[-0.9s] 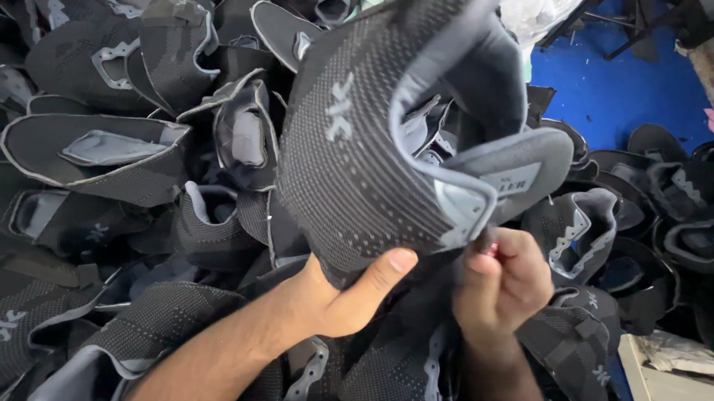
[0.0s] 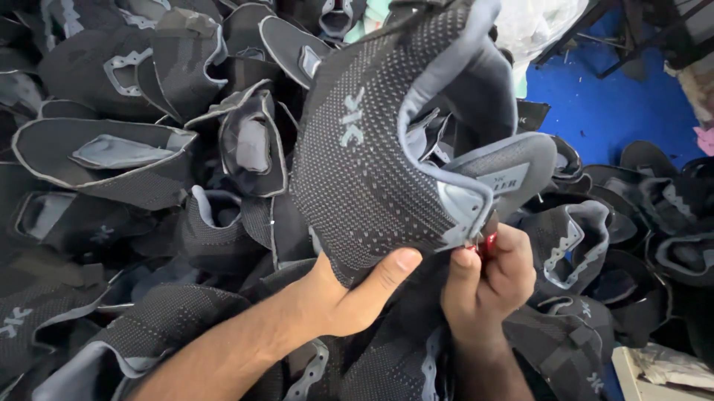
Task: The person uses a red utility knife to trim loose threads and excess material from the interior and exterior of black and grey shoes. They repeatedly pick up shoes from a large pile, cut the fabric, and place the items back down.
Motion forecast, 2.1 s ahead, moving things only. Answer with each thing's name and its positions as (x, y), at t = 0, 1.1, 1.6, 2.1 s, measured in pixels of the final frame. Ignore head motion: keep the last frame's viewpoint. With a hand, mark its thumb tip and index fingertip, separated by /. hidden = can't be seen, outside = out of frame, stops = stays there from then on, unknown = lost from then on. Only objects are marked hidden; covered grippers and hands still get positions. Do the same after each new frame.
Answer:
black and grey shoe upper: (407, 150) (398, 137) (471, 152) (391, 165)
red-handled scissors: (486, 242) (541, 254) (569, 246) (576, 297)
left hand: (406, 250)/(429, 223) (390, 307)/(423, 213) (337, 191)/(292, 161) (320, 179)/(374, 146)
right hand: (468, 242)/(474, 234) (462, 244)/(486, 226) (493, 252)/(487, 190) (517, 234)/(516, 254)

